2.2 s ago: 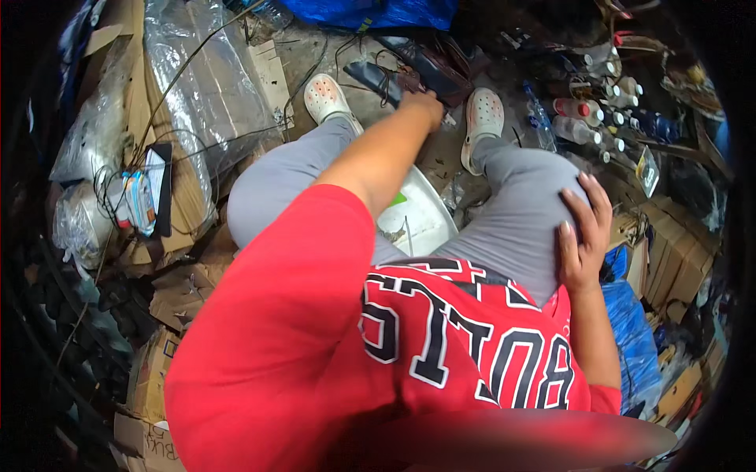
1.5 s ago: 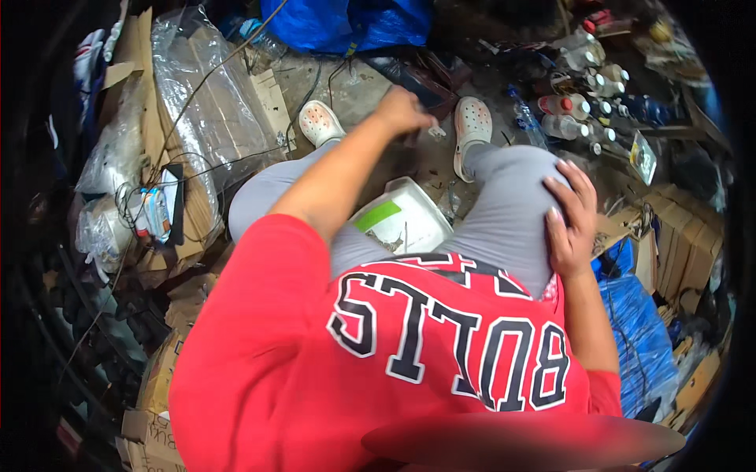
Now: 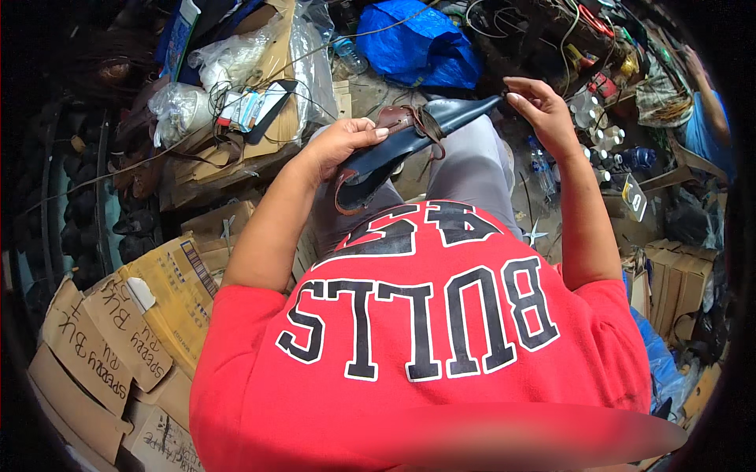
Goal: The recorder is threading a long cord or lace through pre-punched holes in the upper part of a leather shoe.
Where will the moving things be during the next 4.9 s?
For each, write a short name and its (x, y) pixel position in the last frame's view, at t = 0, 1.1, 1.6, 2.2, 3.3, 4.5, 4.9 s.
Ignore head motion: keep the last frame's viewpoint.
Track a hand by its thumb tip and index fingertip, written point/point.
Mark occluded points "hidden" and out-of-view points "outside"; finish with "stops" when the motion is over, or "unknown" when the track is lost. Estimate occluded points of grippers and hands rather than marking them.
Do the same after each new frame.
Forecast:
navy and brown leather shoe upper: (408, 139) (442, 126) (449, 137) (448, 138) (428, 102) (405, 109) (398, 92)
long dark stitching cord: (428, 122) (464, 96) (473, 93) (484, 119) (454, 56) (549, 82) (429, 44)
left hand: (387, 132)/(380, 142) (430, 118)/(424, 119) (445, 121)/(445, 121) (437, 119)/(436, 125) (409, 92)/(438, 98) (374, 91)/(406, 94) (427, 84)/(457, 93)
right hand: (506, 100)/(503, 81) (474, 123)/(480, 116) (474, 83)/(476, 78) (528, 93)/(526, 84) (500, 81)/(489, 61) (661, 99)/(654, 94) (526, 87)/(526, 71)

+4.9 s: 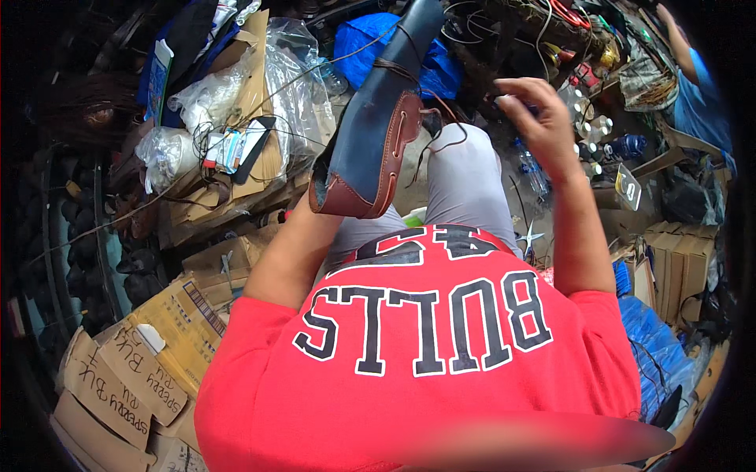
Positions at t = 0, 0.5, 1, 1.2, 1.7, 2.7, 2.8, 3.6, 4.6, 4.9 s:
navy and brown leather shoe upper: (376, 120) (394, 126) (361, 139) (356, 145) (382, 121) (373, 107) (379, 99) (461, 147) (449, 156) (436, 159)
long dark stitching cord: (399, 71) (418, 83) (489, 126) (446, 127) (420, 107) (501, 88) (481, 92) (500, 201) (500, 201) (492, 187)
left hand: (404, 110)/(436, 115) (378, 127)/(412, 129) (311, 138)/(299, 142) (301, 136)/(290, 136) (359, 117)/(345, 105) (351, 134)/(334, 128) (384, 148)/(375, 147) (474, 193)/(477, 184) (439, 115)/(434, 112) (432, 117)/(420, 101)
right hand: (506, 100)/(505, 83) (449, 91)/(445, 90) (680, 117)/(679, 112) (712, 181)/(709, 182) (658, 240)/(664, 248) (672, 145)/(667, 146) (677, 191)/(675, 196) (478, 150)/(488, 116) (468, 150)/(469, 154) (457, 140)/(469, 151)

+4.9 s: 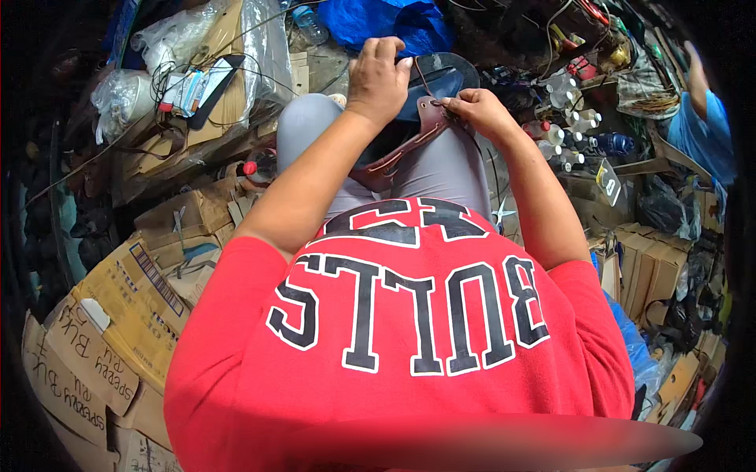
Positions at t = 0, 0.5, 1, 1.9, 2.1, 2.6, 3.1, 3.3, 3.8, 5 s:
navy and brown leather shoe upper: (419, 116) (426, 134) (416, 143) (418, 132) (422, 135) (426, 150) (419, 168) (409, 197) stops
long dark stitching cord: (482, 153) (474, 184) (493, 196) (474, 195) (478, 194) (474, 170) (458, 176) (479, 212) (396, 256) (474, 159)
left hand: (421, 69)/(411, 52) (424, 157)/(425, 134) (417, 100)/(415, 102) (423, 188)/(423, 121) (419, 184)/(421, 118) (432, 190)/(422, 121) (434, 156)/(435, 146) (450, 226)/(439, 202) (303, 392)/(328, 360) (428, 160)/(441, 144)
right hand: (443, 99)/(453, 113) (439, 133)/(452, 144) (438, 125)/(452, 136) (429, 130)/(442, 134) (429, 126)/(444, 130) (435, 128)/(444, 125) (470, 161)/(469, 163) (469, 168)/(466, 172) (454, 183)/(464, 167) (598, 166)/(593, 166)

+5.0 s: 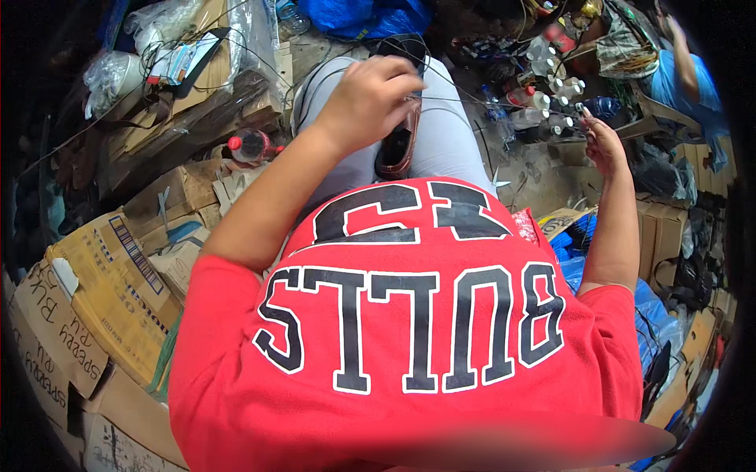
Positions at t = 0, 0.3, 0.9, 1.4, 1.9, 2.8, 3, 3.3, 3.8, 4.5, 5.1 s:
navy and brown leather shoe upper: (402, 127) (402, 127) (402, 127) (402, 127) (402, 127) (402, 127) (402, 127) (402, 127) (404, 106) stops
long dark stitching cord: (461, 100) (491, 101) (446, 96) (449, 98) (455, 105) (435, 115) (434, 110) (436, 107) (453, 121) (444, 113) (444, 114)
left hand: (414, 103)/(425, 84) (454, 85)/(453, 77) (312, 136)/(308, 119) (336, 144)/(338, 140) (314, 114)/(315, 107) (425, 101)/(437, 80) (416, 85)/(426, 85) (413, 75)/(418, 80) (430, 64)/(419, 36) (384, 74)/(389, 60) (411, 86)/(426, 81)
right hand: (587, 119)/(583, 121) (604, 115)/(594, 118) (631, 129)/(631, 127) (708, 193)/(706, 185) (706, 176)/(705, 163) (463, 104)/(441, 92) (462, 96)/(440, 85) (459, 105)/(438, 86) (468, 100)/(461, 94) (447, 103)/(439, 95) (444, 103)/(437, 97)

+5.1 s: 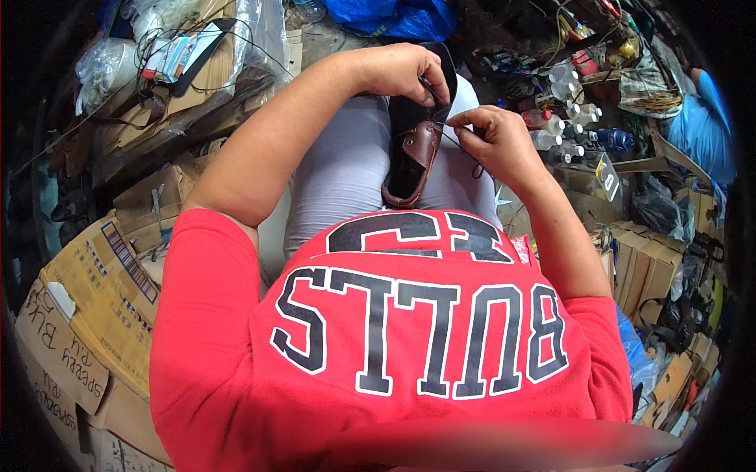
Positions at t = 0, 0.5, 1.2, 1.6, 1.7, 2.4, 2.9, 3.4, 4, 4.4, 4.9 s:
long dark stitching cord: (458, 144) (457, 144) (457, 141) (411, 98) (404, 95) (419, 101) (419, 102) (420, 104) (427, 113) stops
left hand: (426, 108)/(444, 103) (429, 107)/(450, 105) (420, 115)/(450, 106) (373, 68)/(387, 58) (352, 89)/(373, 81) (397, 121)/(406, 114) (402, 124)/(411, 117) (397, 118)/(412, 115) (393, 120)/(410, 117) (402, 113)/(414, 112) (391, 128)/(405, 119)
right hand: (460, 132)/(454, 124) (461, 128)/(453, 119) (458, 133)/(448, 124) (454, 137)/(446, 125) (457, 142)/(446, 127) (476, 141)/(446, 125) (461, 134)/(444, 124) (464, 139)/(440, 123) (462, 138)/(440, 121) (453, 132)/(437, 118) (449, 137)/(440, 120)

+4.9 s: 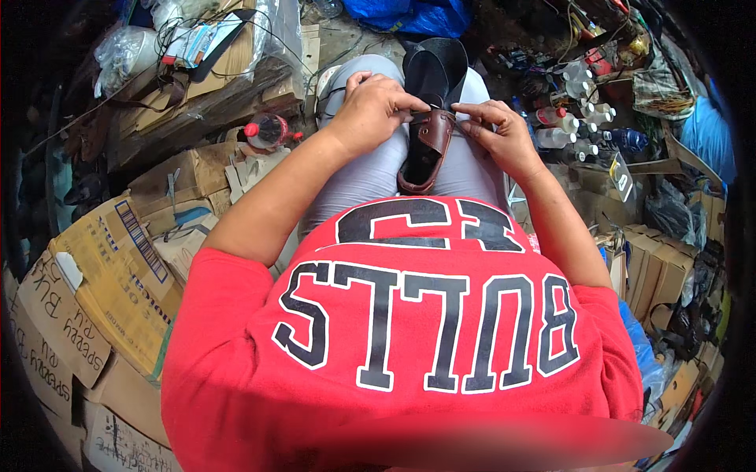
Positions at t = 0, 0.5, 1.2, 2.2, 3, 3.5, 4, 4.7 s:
long dark stitching cord: (442, 101) (445, 110) (466, 125) (465, 117) (401, 105) (458, 113) (455, 112) (420, 106)
left hand: (407, 117)/(421, 108) (430, 113)/(431, 105) (428, 107)/(430, 103) (422, 110)/(423, 109) (243, 40)/(248, 45) (247, 76)/(246, 66) (239, 53)/(239, 27) (169, 81)/(172, 85)
right hand: (464, 127)/(456, 110) (453, 117)/(450, 108) (483, 139)/(488, 133) (483, 97)/(484, 94) (576, 65)/(568, 63) (550, 140)/(543, 129) (600, 184)/(601, 166) (593, 136)/(591, 140)

